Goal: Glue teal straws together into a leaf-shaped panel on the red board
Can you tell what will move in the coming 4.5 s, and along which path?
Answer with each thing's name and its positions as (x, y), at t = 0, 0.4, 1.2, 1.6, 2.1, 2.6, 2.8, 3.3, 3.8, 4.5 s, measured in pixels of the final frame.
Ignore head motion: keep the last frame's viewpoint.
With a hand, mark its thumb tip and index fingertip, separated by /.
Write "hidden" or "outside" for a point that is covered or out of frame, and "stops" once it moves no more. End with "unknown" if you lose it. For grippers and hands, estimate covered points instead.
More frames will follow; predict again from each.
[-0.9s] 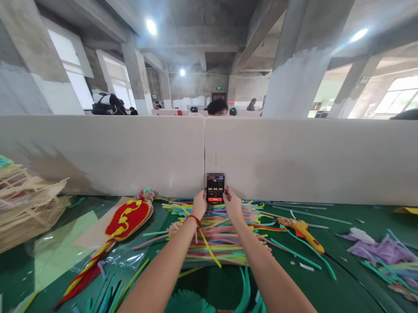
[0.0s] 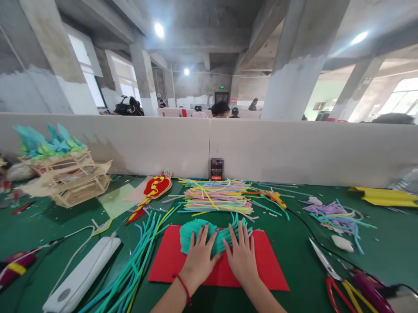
teal leaf-shaped straw panel: (214, 238) (214, 232) (218, 237) (217, 236) (216, 232) (219, 238) (217, 235) (214, 225) (222, 232) (227, 238)
left hand: (217, 251)/(218, 231) (220, 247)/(222, 231) (195, 225)/(193, 220) (199, 218)/(194, 212) (196, 217)/(193, 212) (200, 225)/(200, 218) (200, 219)/(197, 216) (193, 214)/(189, 210) (202, 220)/(199, 215) (206, 225)/(205, 213)
right hand: (225, 240)/(228, 224) (227, 235)/(231, 220) (237, 226)/(238, 215) (237, 227)/(239, 214) (246, 221)/(253, 208) (244, 227)/(244, 225) (247, 221)/(247, 215) (266, 214)/(266, 212) (246, 214)/(238, 211) unknown

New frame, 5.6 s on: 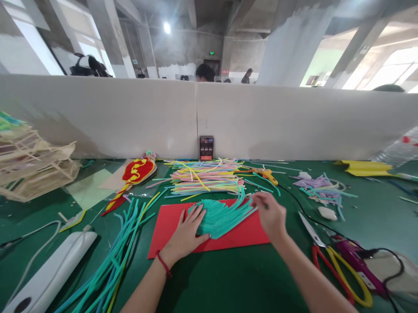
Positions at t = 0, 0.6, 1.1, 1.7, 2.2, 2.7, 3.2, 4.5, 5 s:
left hand: (208, 235)/(208, 210) (205, 227)/(204, 207) (198, 228)/(192, 209) (210, 224)/(208, 206) stops
right hand: (252, 196)/(249, 197) (250, 202)/(247, 194) (239, 223)/(241, 204) (244, 195)/(239, 193) (248, 193)/(247, 198) (220, 191)/(218, 185) (210, 181)/(210, 177) (243, 219)/(246, 204) (242, 214)/(242, 201)

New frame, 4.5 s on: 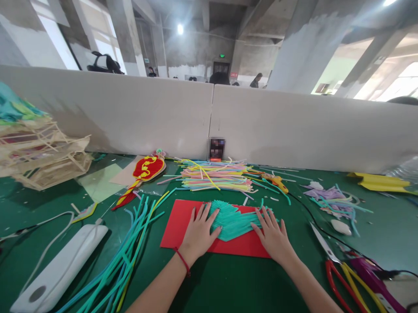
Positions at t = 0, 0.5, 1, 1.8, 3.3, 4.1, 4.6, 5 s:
teal leaf-shaped straw panel: (231, 221) (233, 220) (231, 214) (233, 218) (254, 249) (261, 256) (238, 246) (230, 234)
left hand: (219, 227)/(219, 209) (225, 225)/(229, 211) (259, 230)/(249, 209) (255, 226)/(257, 215) (268, 246)/(250, 237) (279, 255)/(279, 268) (276, 241)/(276, 251) (275, 240)/(273, 252)
right hand: (252, 225)/(255, 210) (251, 220)/(251, 206) (277, 208)/(274, 206) (259, 208)/(254, 205) (280, 205)/(274, 205) (283, 210)/(271, 215) (273, 220)/(272, 226) (272, 223)/(273, 226)

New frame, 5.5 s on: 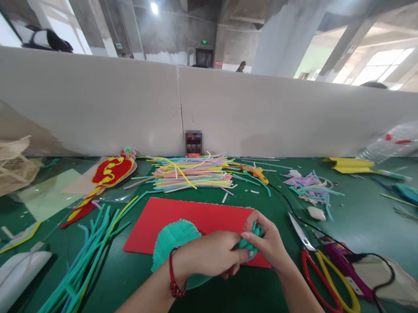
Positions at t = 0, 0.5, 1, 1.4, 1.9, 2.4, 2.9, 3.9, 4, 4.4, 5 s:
teal leaf-shaped straw panel: (186, 250) (187, 240) (181, 233) (192, 247) (192, 247) (197, 252) (208, 225) (212, 221) stops
red board: (198, 230) (198, 230) (198, 230) (206, 245) (205, 240) (202, 237) stops
left hand: (248, 253)/(246, 265) (244, 232)/(238, 245) (232, 226)/(229, 206) (148, 229)/(151, 216) (148, 253)/(150, 235) (166, 228)/(167, 229) (196, 220)/(196, 204) (212, 227)/(213, 211) (212, 226)/(213, 210) (211, 225)/(210, 208) (211, 224)/(209, 206)
right hand: (239, 230)/(249, 234) (246, 217)/(253, 230) (237, 214)/(243, 222) (253, 246)/(252, 224) (251, 245)/(248, 222) (228, 250)/(229, 246) (230, 222)/(221, 214) (222, 204)/(221, 209) (218, 202)/(219, 210) (210, 206)/(219, 212) (214, 213)/(219, 212)

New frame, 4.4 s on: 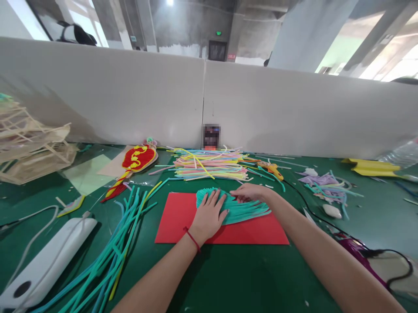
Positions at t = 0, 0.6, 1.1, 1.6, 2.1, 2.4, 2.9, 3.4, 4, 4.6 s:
single bent teal straw: hidden hidden hidden hidden hidden hidden hidden hidden (128, 207) (162, 202)
left hand: (228, 210)/(226, 195) (227, 209)/(226, 194) (228, 210)/(225, 194) (227, 209)/(225, 195) (229, 213)/(232, 202) (230, 213)/(234, 204) (190, 198)/(187, 184) (188, 205)/(185, 191) (132, 215)/(136, 212) (161, 211)/(164, 206)
right hand: (227, 194)/(235, 201) (231, 200)/(235, 200) (230, 197)/(236, 201) (235, 200)/(233, 204) (240, 204)/(234, 204) (243, 214)/(240, 202) (247, 217)/(245, 201) (247, 219)/(244, 203) (247, 218)/(244, 203) (251, 219)/(252, 200)

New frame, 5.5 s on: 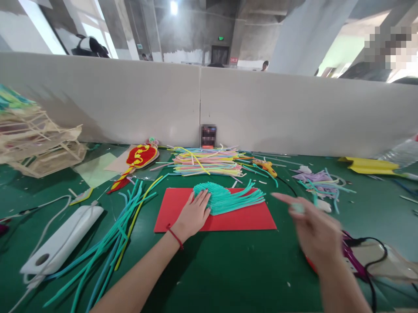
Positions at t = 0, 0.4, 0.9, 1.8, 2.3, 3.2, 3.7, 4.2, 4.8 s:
single bent teal straw: (302, 209) (248, 223) (242, 221) (228, 224) (231, 226) (236, 233) (236, 234) (231, 231) (232, 232)
orange hot glue gun: (266, 166) (266, 166) (266, 166) (266, 166) (266, 166) (270, 163) (292, 150) (252, 183) (250, 187)
left hand: (210, 208)/(212, 195) (208, 206)/(210, 192) (214, 218)/(213, 221) (195, 210)/(200, 205) (219, 237)/(215, 212) (217, 238)/(216, 211) (216, 236)/(216, 211) (214, 232)/(220, 216) (196, 184)/(195, 178)
right hand: (289, 210)/(275, 196) (230, 221)/(224, 217) (226, 219)/(221, 216) (220, 223)/(219, 225) (220, 222)/(220, 226) (270, 167)/(272, 169) (283, 161)/(296, 156) (240, 197)/(253, 192) (242, 194)/(248, 198)

